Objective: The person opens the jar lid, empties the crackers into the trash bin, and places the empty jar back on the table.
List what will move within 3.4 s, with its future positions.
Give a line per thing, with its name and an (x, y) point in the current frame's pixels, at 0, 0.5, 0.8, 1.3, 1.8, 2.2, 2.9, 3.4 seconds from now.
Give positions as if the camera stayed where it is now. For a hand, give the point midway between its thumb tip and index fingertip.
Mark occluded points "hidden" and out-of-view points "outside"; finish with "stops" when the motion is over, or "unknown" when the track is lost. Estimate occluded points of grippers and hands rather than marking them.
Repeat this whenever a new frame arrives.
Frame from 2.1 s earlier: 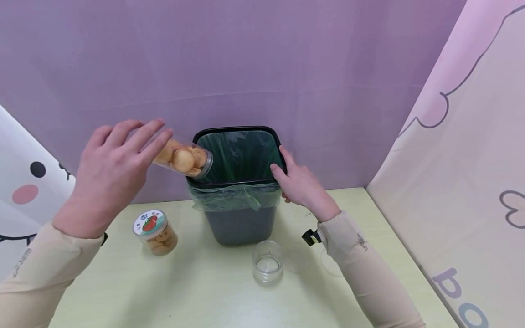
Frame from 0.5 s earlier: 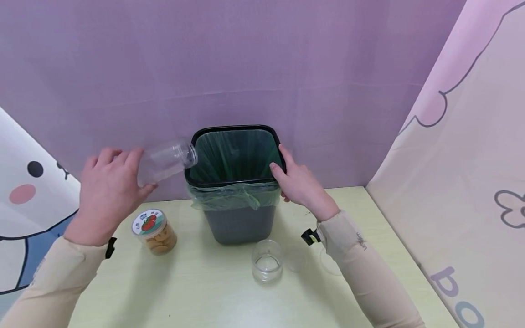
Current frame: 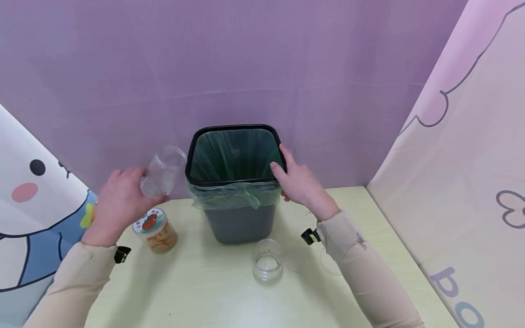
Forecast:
narrow clear plastic jar: (163, 172) (168, 185) (174, 204) (188, 231) (204, 251) stops
left hand: (156, 188) (171, 200) (180, 216) (194, 238) (206, 259) (206, 261) (172, 262) (147, 248)

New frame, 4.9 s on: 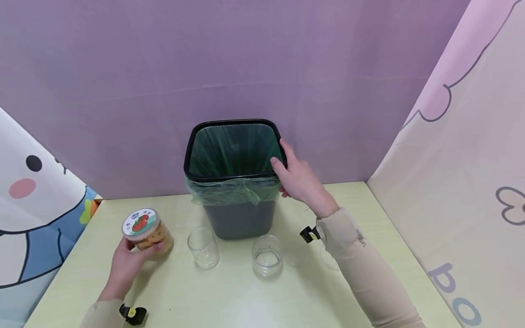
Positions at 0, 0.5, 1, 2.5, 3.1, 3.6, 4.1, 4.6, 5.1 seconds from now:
wide clear plastic cracker jar: (151, 235) (148, 241) (151, 243) (225, 265) (245, 264) (252, 267) (254, 270) (258, 290) (253, 283)
round lid with tomato label: (140, 223) (137, 226) (139, 228) (225, 244) (247, 244) (255, 247) (257, 248) (261, 262) (255, 259)
left hand: (147, 236) (145, 240) (148, 242) (226, 264) (246, 264) (253, 268) (255, 269) (256, 284) (251, 278)
right hand: (274, 149) (274, 148) (280, 160) (254, 238) (246, 244) (251, 246) (253, 247) (257, 256) (260, 249)

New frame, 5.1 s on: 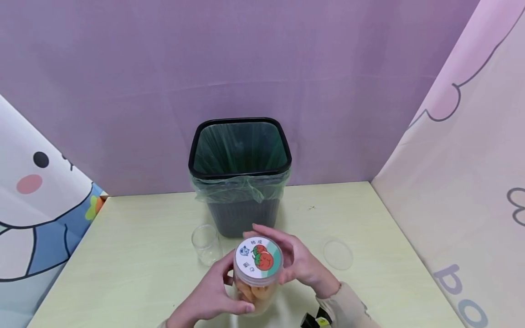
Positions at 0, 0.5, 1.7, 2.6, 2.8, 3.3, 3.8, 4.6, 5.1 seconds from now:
wide clear plastic cracker jar: (256, 282) (246, 260) (251, 286) (245, 265) (249, 268) (247, 276) (247, 282) (248, 284) (242, 261)
round lid with tomato label: (258, 258) (252, 240) (259, 262) (256, 245) (259, 247) (258, 255) (259, 261) (258, 261) (254, 241)
left hand: (254, 277) (247, 261) (250, 277) (249, 263) (253, 265) (250, 274) (250, 278) (249, 278) (245, 260)
right hand: (263, 247) (261, 237) (257, 254) (253, 245) (252, 245) (250, 254) (251, 260) (258, 258) (258, 246)

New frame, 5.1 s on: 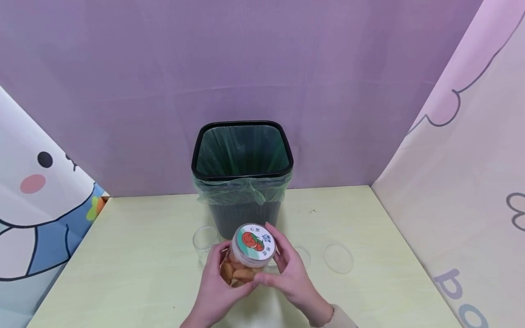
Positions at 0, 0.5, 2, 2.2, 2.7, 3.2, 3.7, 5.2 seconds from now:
wide clear plastic cracker jar: (243, 263) (247, 267) (238, 280) (234, 278) (223, 273) (220, 272) (220, 272) (215, 272)
round lid with tomato label: (255, 242) (260, 248) (287, 257) (295, 260) (305, 278) (308, 288) (307, 292) (307, 296)
left hand: (246, 262) (250, 267) (237, 275) (231, 279) (222, 275) (218, 275) (217, 275) (211, 274)
right hand: (260, 248) (258, 248) (283, 258) (291, 262) (303, 280) (305, 290) (304, 295) (313, 254)

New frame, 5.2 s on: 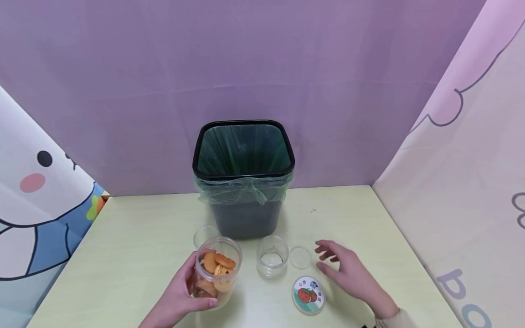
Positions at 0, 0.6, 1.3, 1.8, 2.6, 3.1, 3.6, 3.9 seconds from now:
wide clear plastic cracker jar: (217, 272) (214, 270) (214, 270) (214, 266) (185, 226) (167, 196) (166, 168) (169, 161)
left hand: (212, 274) (211, 273) (211, 271) (210, 268) (181, 227) (162, 195) (161, 174) (162, 167)
right hand: (315, 254) (306, 194) (285, 152) (279, 147) stops

